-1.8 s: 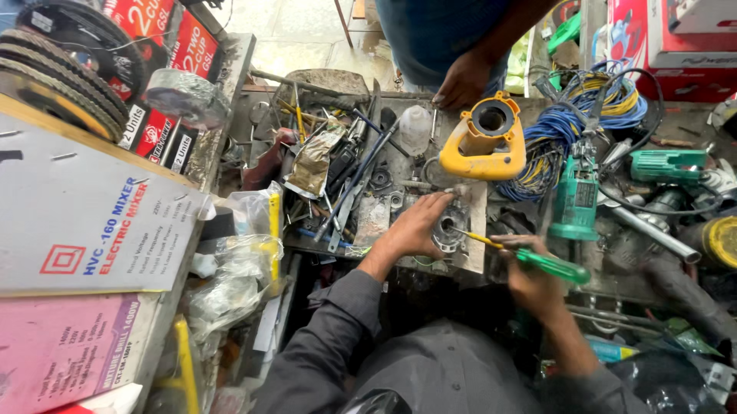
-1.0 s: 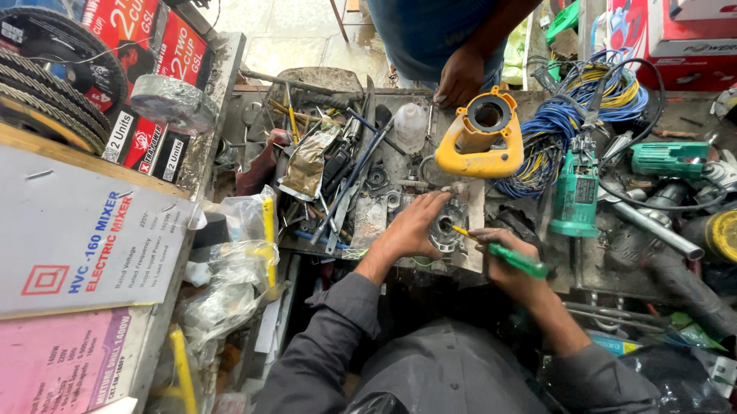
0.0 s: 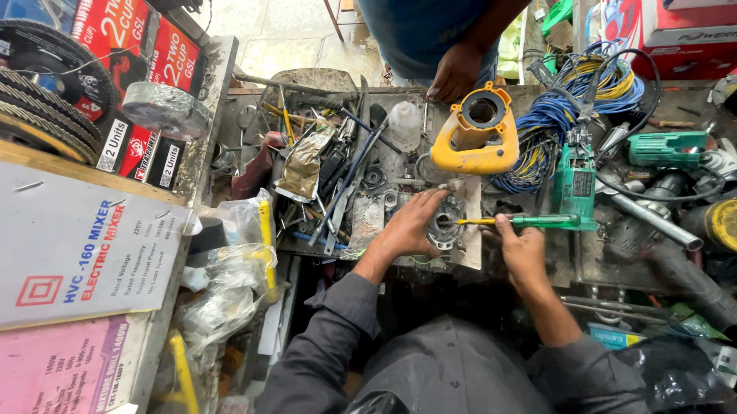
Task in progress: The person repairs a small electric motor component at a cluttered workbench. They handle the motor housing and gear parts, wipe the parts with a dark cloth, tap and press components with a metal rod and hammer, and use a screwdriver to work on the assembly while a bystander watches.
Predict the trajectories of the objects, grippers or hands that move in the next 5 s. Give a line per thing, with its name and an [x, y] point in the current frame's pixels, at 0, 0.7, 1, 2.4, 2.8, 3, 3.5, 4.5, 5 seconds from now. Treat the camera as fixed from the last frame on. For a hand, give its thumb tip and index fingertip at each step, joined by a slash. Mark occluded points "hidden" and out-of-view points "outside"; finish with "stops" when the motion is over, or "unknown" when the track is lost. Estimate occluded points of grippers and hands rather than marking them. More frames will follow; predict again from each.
green-handled screwdriver with yellow shaft: [514, 221] [533, 228] [473, 219] [516, 232] [494, 230] [501, 230] [515, 225] [514, 231] [520, 227]
left hand: [437, 257]/[446, 191] [442, 253]/[449, 189] [450, 249]/[456, 188] [440, 252]/[450, 189] stops
right hand: [500, 215]/[495, 219] [535, 223]/[526, 227] [457, 216]/[461, 207] [499, 226]/[509, 225] [475, 225]/[483, 223] [481, 226]/[489, 222] [497, 223]/[506, 219] [498, 227]/[508, 226] [505, 224]/[515, 223]

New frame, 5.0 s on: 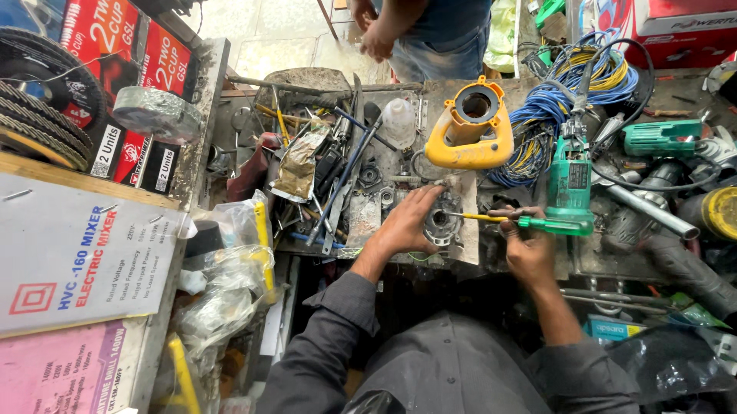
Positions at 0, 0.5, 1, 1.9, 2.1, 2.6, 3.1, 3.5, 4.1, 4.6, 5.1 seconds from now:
green-handled screwdriver with yellow shaft: [518, 221] [513, 223] [537, 215] [428, 207] [430, 220] [555, 219] [494, 240] [492, 235] [436, 188] [435, 195] [438, 199]
left hand: [435, 251]/[441, 186] [434, 252]/[441, 186] [437, 251]/[443, 186] [460, 237]/[462, 193] [461, 231]/[468, 191] [445, 249]/[452, 185] [438, 253]/[446, 187] [437, 254]/[446, 188] [454, 240]/[458, 208] [463, 230]/[463, 209] [458, 232]/[457, 210]
right hand: [503, 219]/[512, 217] [498, 221]/[507, 216] [525, 214]/[534, 209] [420, 211]/[420, 201] [421, 219]/[417, 211] [535, 212]/[550, 211] [478, 238]/[483, 231] [471, 232]/[477, 225] [419, 190]/[429, 181] [418, 198]/[422, 187] [422, 200]/[428, 192]

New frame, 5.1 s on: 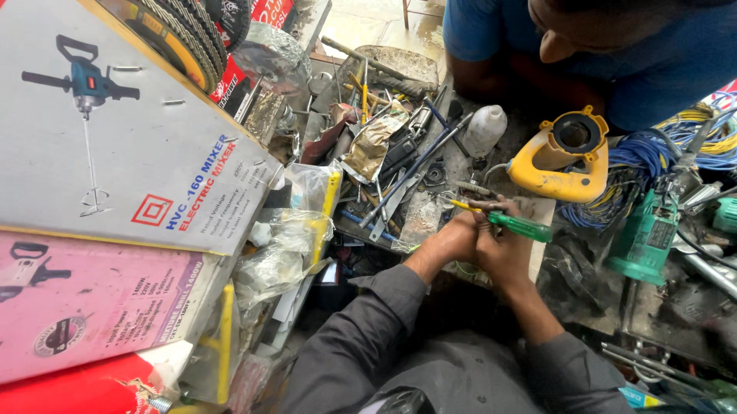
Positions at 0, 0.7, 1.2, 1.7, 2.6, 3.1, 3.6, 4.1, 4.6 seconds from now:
green-handled screwdriver with yellow shaft: [494, 217] [474, 205] [514, 228] [592, 285] [551, 258] [568, 267] [615, 299] [634, 359] [599, 283]
left hand: [497, 254]/[502, 233] [501, 253]/[511, 223] [493, 271]/[506, 234] [478, 269]/[504, 208] stops
right hand: [477, 214]/[485, 208] [458, 205]/[464, 194] [498, 223]/[507, 219] [573, 272]/[588, 274] [533, 250]/[537, 248] [569, 260]/[564, 270] [609, 296]/[617, 293] [616, 345]/[625, 348] [601, 274]/[589, 263]

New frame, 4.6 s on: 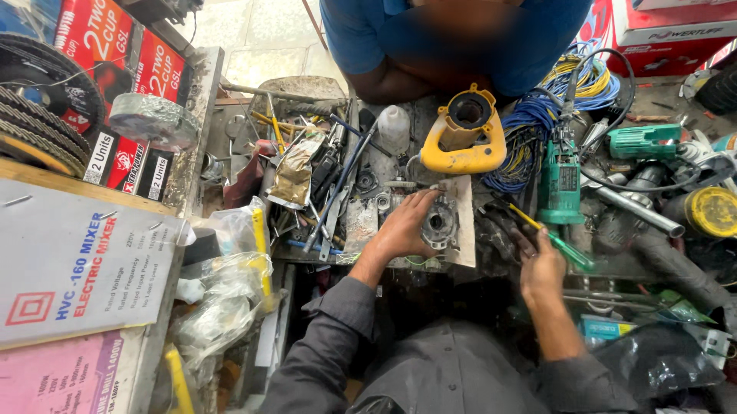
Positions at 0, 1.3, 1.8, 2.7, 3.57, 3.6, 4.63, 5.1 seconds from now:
left hand: [433, 254]/[438, 190] [432, 254]/[439, 192] [433, 251]/[439, 192] [433, 241]/[442, 192] stops
right hand: [546, 226]/[534, 219] [453, 242]/[443, 225] [442, 243]/[440, 227] [439, 241]/[447, 224] [439, 241]/[446, 223] [439, 242]/[446, 223] [439, 239]/[454, 217] [440, 237]/[453, 215]

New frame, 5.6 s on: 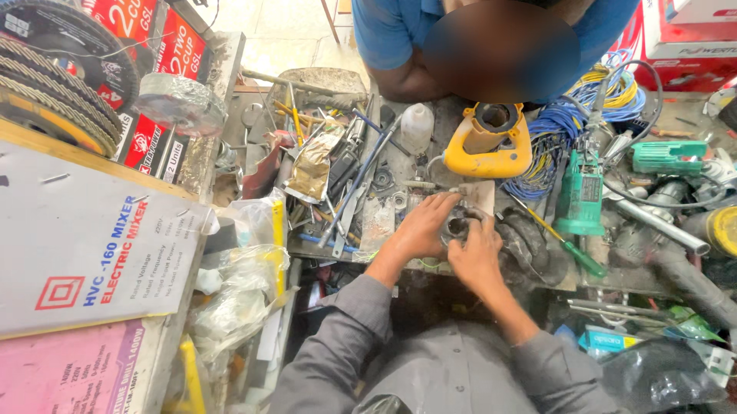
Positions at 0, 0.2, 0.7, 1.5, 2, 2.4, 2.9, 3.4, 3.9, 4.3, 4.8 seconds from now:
left hand: [446, 248]/[458, 195] [446, 248]/[457, 195] [448, 238]/[458, 193] [448, 258]/[458, 195] [468, 255]/[468, 196] [471, 256]/[474, 199] [465, 255]/[471, 212] [457, 252]/[460, 194] [455, 253]/[459, 193] stops
right hand: [456, 241]/[466, 218] [455, 238]/[463, 220] [450, 230]/[458, 225] [476, 231]/[467, 219] [420, 207]/[409, 195] [421, 203]/[413, 192] [439, 195]/[435, 177] [466, 247]/[461, 224] [463, 246]/[463, 228] [466, 246]/[463, 228] [469, 248]/[461, 226]

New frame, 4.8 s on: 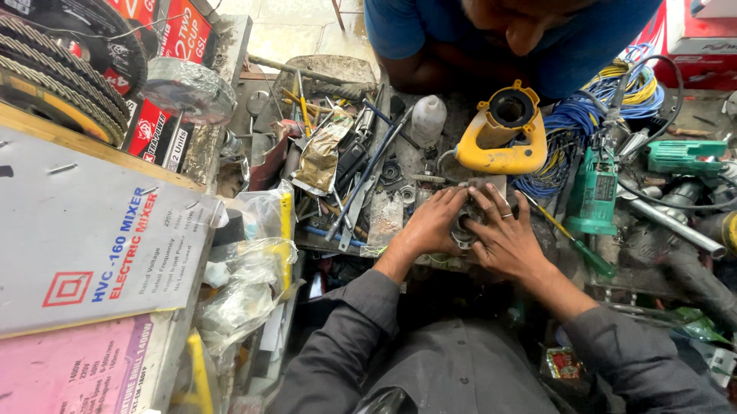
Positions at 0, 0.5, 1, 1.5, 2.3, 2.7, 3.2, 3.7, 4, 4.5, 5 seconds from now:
round grey metal gear housing: [464, 225] [463, 225] [463, 225] [462, 226] [467, 224] [468, 228] [473, 229] [480, 228] [480, 229] [475, 227] [473, 222]
left hand: [457, 250]/[466, 190] [457, 249]/[467, 189] [459, 251]/[468, 190] [458, 251]/[467, 190] [460, 251]/[472, 187] [467, 249]/[473, 204] [471, 248]/[475, 208] [473, 247]/[472, 215] [473, 247]/[476, 205] [479, 250]/[479, 202] [463, 251]/[472, 189]
right hand: [476, 244]/[468, 222] [471, 241]/[470, 223] [472, 242]/[468, 224] [472, 242]/[473, 221] [480, 219]/[471, 206] [457, 202]/[455, 197] [443, 185]/[434, 183] [428, 191]/[411, 180] [423, 194]/[414, 179] [421, 192]/[420, 179] [492, 205]/[483, 186]

